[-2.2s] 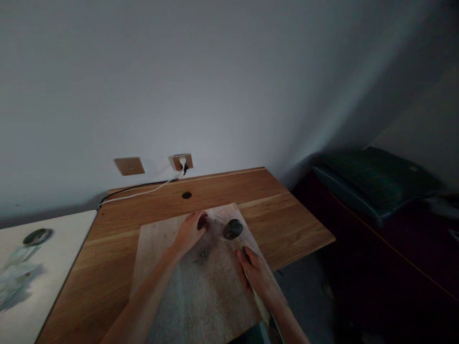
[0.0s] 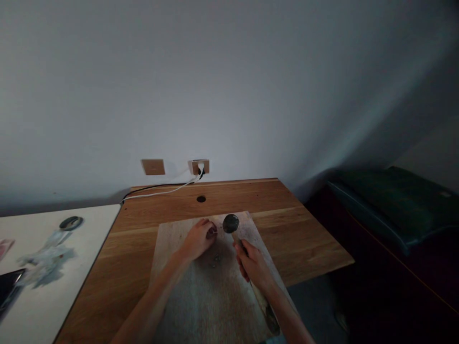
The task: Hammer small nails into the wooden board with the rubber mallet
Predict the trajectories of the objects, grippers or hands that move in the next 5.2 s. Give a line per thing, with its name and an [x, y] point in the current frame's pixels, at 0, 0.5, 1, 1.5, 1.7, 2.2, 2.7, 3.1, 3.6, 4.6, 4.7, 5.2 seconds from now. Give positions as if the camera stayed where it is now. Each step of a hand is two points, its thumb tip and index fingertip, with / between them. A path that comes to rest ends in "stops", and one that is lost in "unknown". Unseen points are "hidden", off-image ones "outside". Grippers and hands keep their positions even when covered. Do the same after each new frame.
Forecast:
black rubber mallet with pale handle: [242, 255] [250, 270] [251, 267] [251, 267] [251, 267] [246, 264] [234, 251] [233, 250] [232, 252] [247, 266] stops
left hand: [211, 237]/[216, 236] [207, 270]/[217, 265] [207, 236]/[213, 235] [206, 233]/[213, 227] [206, 233]/[212, 229] [207, 232]/[211, 231] [209, 232]/[212, 230] [210, 232]/[212, 231] [207, 232]/[211, 232] [204, 259]/[213, 259] [200, 254]/[210, 253] [200, 231]/[205, 231]
right hand: [235, 245]/[238, 256] [244, 261]/[246, 273] [245, 259]/[248, 275] [245, 259]/[248, 274] [245, 258]/[248, 274] [239, 255]/[242, 267] [225, 241]/[228, 251] [225, 241]/[227, 250] [223, 242]/[226, 251] [241, 257]/[244, 272] stops

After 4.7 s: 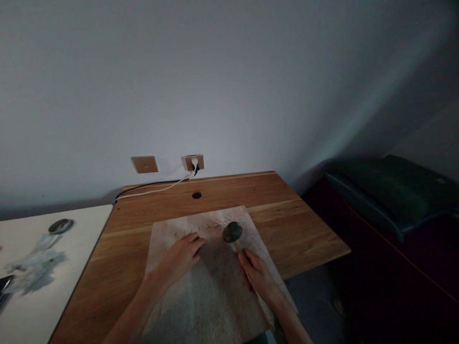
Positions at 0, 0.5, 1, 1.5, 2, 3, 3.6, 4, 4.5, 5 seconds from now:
black rubber mallet with pale handle: [243, 262] [243, 261] [243, 261] [231, 255] [219, 248] [246, 262] stops
left hand: [195, 251]/[205, 250] [195, 229]/[200, 228] [198, 229]/[202, 229] [194, 229]/[196, 229] [193, 232]/[198, 230] [209, 253]/[216, 252] [214, 259]/[217, 262] [185, 233]/[190, 229] [188, 230]/[191, 229] [186, 232]/[189, 233]
right hand: [237, 253]/[240, 267] [236, 253]/[239, 267] [237, 252]/[239, 266] [221, 244]/[223, 254] [210, 240]/[213, 249] [237, 251]/[241, 264] [238, 250]/[243, 264] [238, 251]/[240, 262] stops

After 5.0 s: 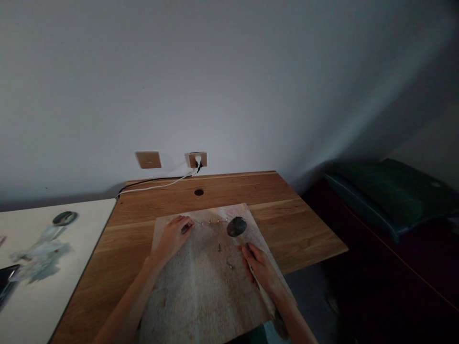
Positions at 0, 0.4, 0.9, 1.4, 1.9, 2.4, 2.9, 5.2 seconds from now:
black rubber mallet with pale handle: [248, 257] [248, 258] [236, 252] [215, 243] [215, 245] [215, 246] [247, 256] [255, 260]
right hand: [241, 246]/[241, 257] [241, 247]/[239, 255] [227, 242]/[227, 251] [204, 236]/[209, 246] [206, 238]/[208, 247] [206, 239]/[209, 248] [239, 246]/[242, 258] unknown

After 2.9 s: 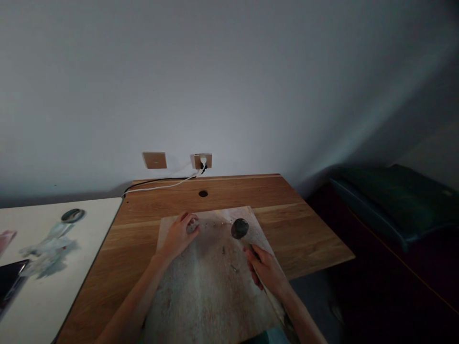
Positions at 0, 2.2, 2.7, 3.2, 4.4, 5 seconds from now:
black rubber mallet with pale handle: [252, 260] [260, 264] [260, 264] [260, 264] [212, 250] [228, 255]
left hand: [196, 227]/[199, 224] [191, 227]/[195, 226] [190, 229]/[194, 227] [190, 228]/[193, 227] [187, 233]/[192, 222] [185, 233]/[192, 222]

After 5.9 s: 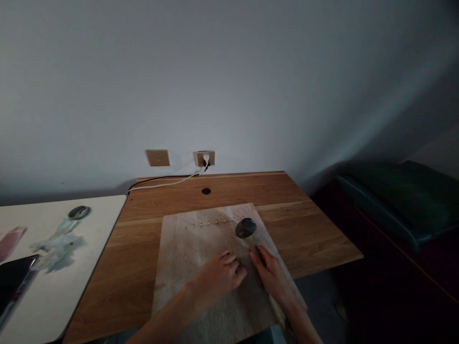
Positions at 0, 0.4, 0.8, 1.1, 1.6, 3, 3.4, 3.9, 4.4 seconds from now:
black rubber mallet with pale handle: [257, 260] [257, 260] [257, 260] [256, 259] [227, 255] [262, 269] [256, 273] stops
left hand: [240, 273]/[240, 274] [214, 247]/[219, 247] [183, 227]/[186, 226] [183, 228]/[187, 227] [183, 230]/[187, 228] [183, 231]/[187, 221] [184, 230]/[187, 223] stops

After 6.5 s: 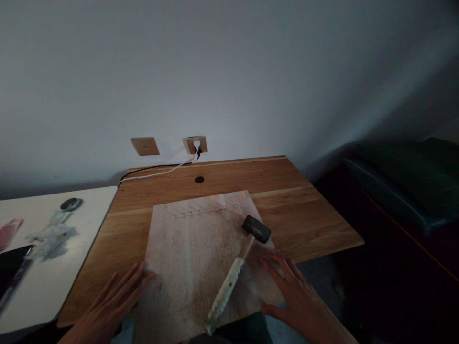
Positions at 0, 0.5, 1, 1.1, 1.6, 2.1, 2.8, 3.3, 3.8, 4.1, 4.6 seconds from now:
pale square wooden board: [209, 253] [210, 254] [219, 255] [220, 253] [231, 249] [243, 244] [260, 236] [284, 225] [291, 219] stops
right hand: [268, 304]/[257, 264] [271, 304]/[261, 262] [282, 310]/[271, 262] [281, 304]/[271, 262] [282, 279]/[280, 252] [293, 268]/[289, 247] [309, 253]/[305, 238] [330, 235]/[324, 226] unknown

